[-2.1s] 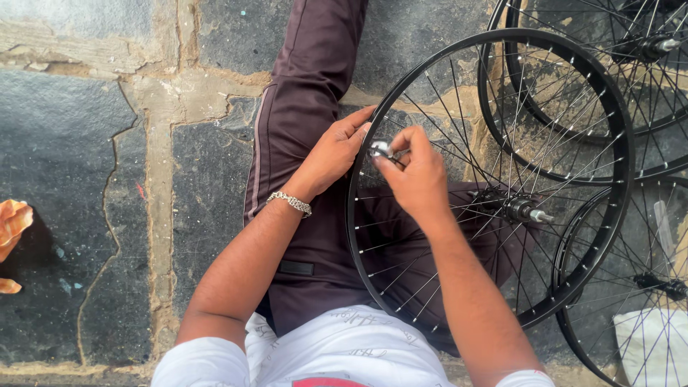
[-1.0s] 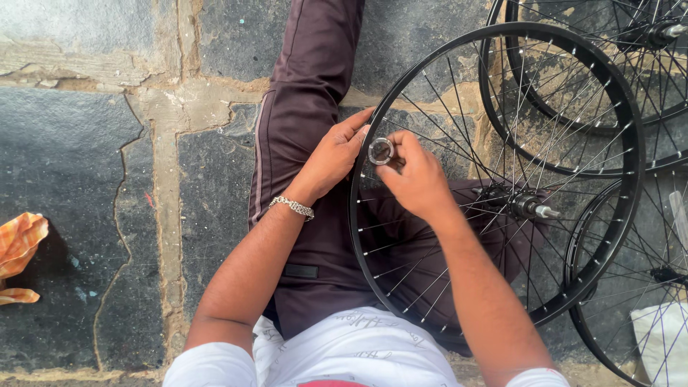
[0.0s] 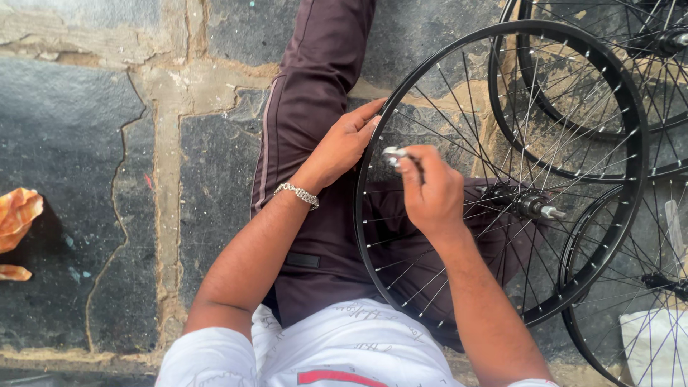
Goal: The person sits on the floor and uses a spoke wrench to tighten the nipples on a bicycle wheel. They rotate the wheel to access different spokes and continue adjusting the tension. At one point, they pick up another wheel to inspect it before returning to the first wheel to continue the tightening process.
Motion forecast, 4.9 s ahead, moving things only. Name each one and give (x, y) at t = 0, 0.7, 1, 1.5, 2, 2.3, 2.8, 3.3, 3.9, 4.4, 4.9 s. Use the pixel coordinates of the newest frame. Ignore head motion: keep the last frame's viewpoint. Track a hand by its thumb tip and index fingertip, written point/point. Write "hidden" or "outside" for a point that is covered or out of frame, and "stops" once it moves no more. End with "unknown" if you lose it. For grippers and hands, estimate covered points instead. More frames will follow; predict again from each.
round silver spoke wrench: (394, 155) (380, 171) stops
right hand: (405, 158)/(407, 153) (390, 163)/(386, 162) (380, 178)/(388, 175) (390, 178)/(390, 166) (384, 182)/(392, 170) (382, 173)/(387, 159) (389, 183)/(386, 171) (382, 171)/(394, 165) (382, 181)/(395, 174) (385, 187)/(388, 176) (383, 185)/(389, 168)

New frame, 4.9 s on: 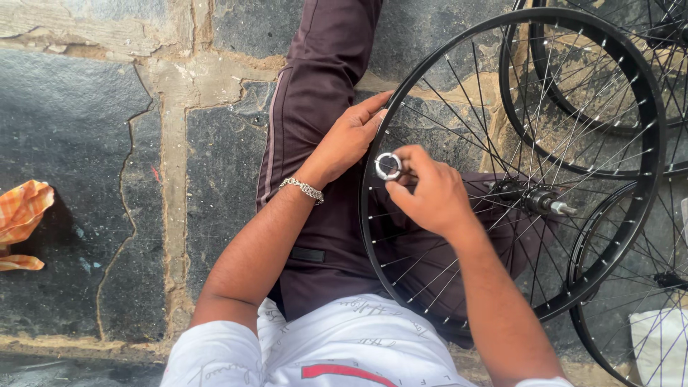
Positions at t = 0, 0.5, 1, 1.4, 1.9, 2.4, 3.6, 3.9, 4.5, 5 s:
black spoked bicycle wheel: (514, 168) (513, 166) (514, 166) (513, 167) (518, 166) (521, 173) (507, 171) (490, 172) stops
round silver spoke wrench: (388, 166) (386, 164) (388, 163) (388, 162) (388, 168) (392, 166) (447, 97) (409, 125) (392, 121) (393, 118)
left hand: (389, 112)/(400, 93) (389, 111)/(400, 94) (388, 112)/(400, 94) (389, 111)/(399, 93) (386, 113)/(394, 95) (389, 110)/(397, 96) (381, 111)/(403, 112) (376, 99)/(396, 103) (378, 100)/(396, 102) (375, 98)/(377, 117)
right hand: (390, 178)/(396, 161) (387, 169)/(398, 155) (388, 182)/(396, 159) (390, 176)/(397, 161) (384, 187)/(392, 176) (388, 185)/(396, 177) (443, 114)/(451, 111) (411, 133)/(417, 124) (401, 115)/(404, 109) (404, 111)/(408, 109)

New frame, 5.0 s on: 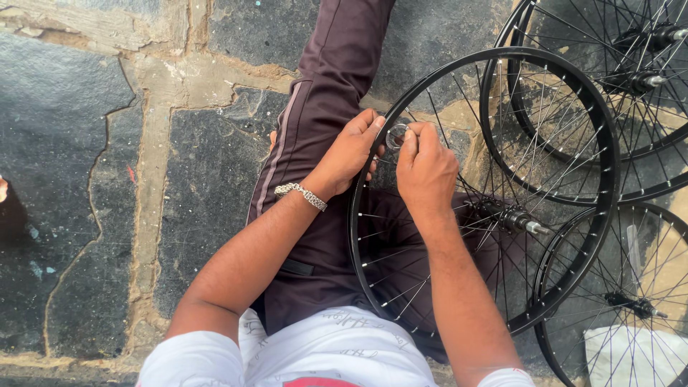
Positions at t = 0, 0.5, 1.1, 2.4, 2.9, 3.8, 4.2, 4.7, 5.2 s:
black spoked bicycle wheel: (485, 192) (488, 194) (482, 190) (494, 199) (495, 195) stops
right hand: (409, 131)/(412, 130) (408, 137)/(408, 125) (388, 146)/(395, 143) (396, 149)/(410, 120) (398, 143)/(416, 133) (397, 146)/(410, 126) (397, 153)/(407, 127) (399, 146)/(411, 125) (405, 147)/(406, 138)

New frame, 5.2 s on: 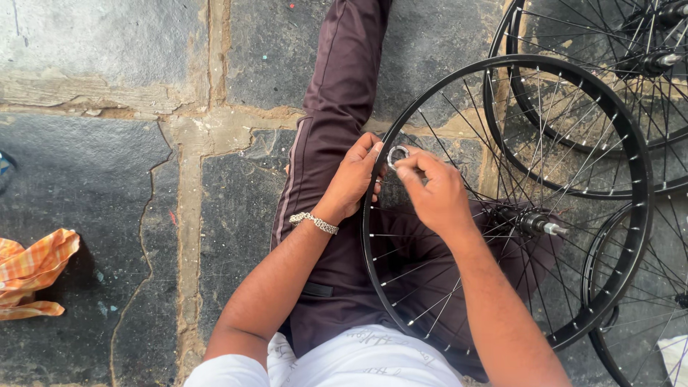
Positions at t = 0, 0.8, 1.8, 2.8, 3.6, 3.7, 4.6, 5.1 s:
black spoked bicycle wheel: (509, 205) (512, 205) (513, 205) (501, 202) (495, 199) stops
round silver spoke wrench: (398, 158) (399, 158) (401, 158) (408, 146) (383, 174) stops
left hand: (381, 143)/(382, 155) (382, 143)/(383, 155) (384, 146)/(387, 156) (373, 169)/(383, 151) (369, 161)/(379, 144) stops
right hand: (402, 168)/(403, 159) (399, 172)/(406, 149) (403, 163)/(411, 142) (411, 158)/(418, 151) (388, 166)/(391, 164) (388, 166)/(389, 167) (388, 188)/(393, 176) (389, 196)/(393, 177)

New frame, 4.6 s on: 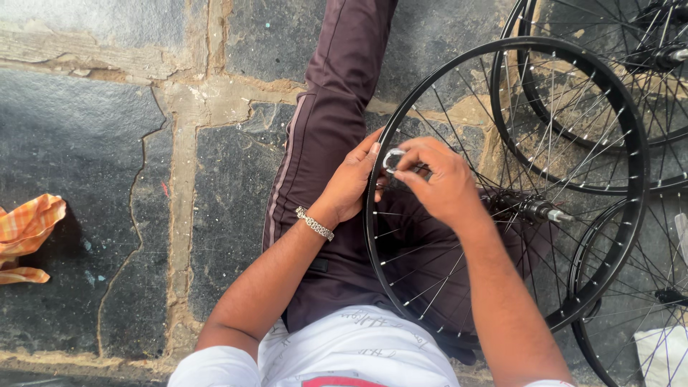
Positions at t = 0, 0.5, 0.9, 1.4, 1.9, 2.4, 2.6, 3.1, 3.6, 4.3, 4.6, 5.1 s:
black spoked bicycle wheel: (507, 187) (507, 189) (509, 190) (510, 189) (511, 188) (511, 188) (510, 187) (513, 187) (522, 186) (515, 195) (513, 194) (519, 192)
round silver spoke wrench: (393, 161) (394, 161) (394, 163) (394, 160) (397, 159) (396, 161) (395, 159) (397, 161) (420, 128) (400, 147) stops
left hand: (380, 144)/(391, 127) (380, 145)/(389, 127) (379, 146)/(388, 128) (381, 145)/(390, 127) (382, 145)/(391, 127) (381, 144)/(391, 127) (381, 144)/(391, 127) (382, 146)/(391, 128) (395, 168)/(389, 133) (390, 169)/(383, 142) stops
right hand: (399, 174)/(405, 162) (400, 183)/(405, 163) (396, 164)/(407, 161) (394, 169)/(408, 163) (404, 180)/(409, 166) (401, 169)/(406, 155) (402, 178)/(405, 165) (393, 176)/(403, 170) (415, 146)/(423, 141) (406, 145)/(407, 144) (405, 144)/(397, 141) (402, 155)/(407, 147)

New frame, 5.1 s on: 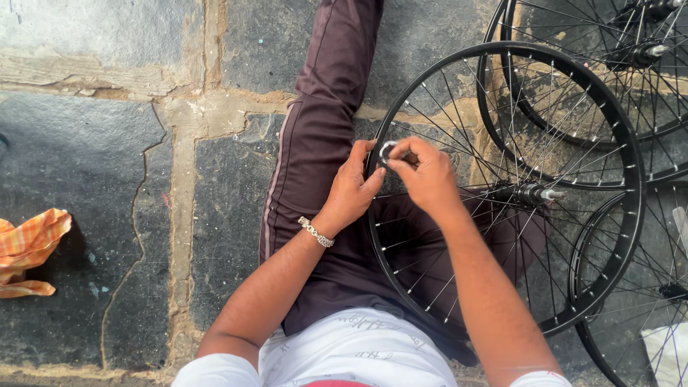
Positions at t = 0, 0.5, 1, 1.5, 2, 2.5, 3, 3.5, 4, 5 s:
round silver spoke wrench: (389, 152) (390, 153) (392, 156) (393, 153) (391, 156) (390, 154) (393, 153) (391, 155) (393, 156) (408, 137)
left hand: (382, 171)/(376, 145) (384, 170)/(376, 146) (383, 173)/(377, 148) (385, 173)/(377, 149) (383, 173)/(376, 149) (384, 172)/(379, 149) (385, 174)/(378, 143) (385, 174)/(378, 145) (384, 174)/(377, 144) (386, 172)/(396, 127)
right hand: (391, 160)/(396, 152) (399, 168)/(395, 150) (393, 162)/(399, 147) (404, 158)/(396, 150) (390, 162)/(398, 152) (395, 165)/(399, 157) (397, 167)/(403, 155) (398, 160)/(401, 157) (395, 163)/(403, 147) (414, 140)/(414, 137)

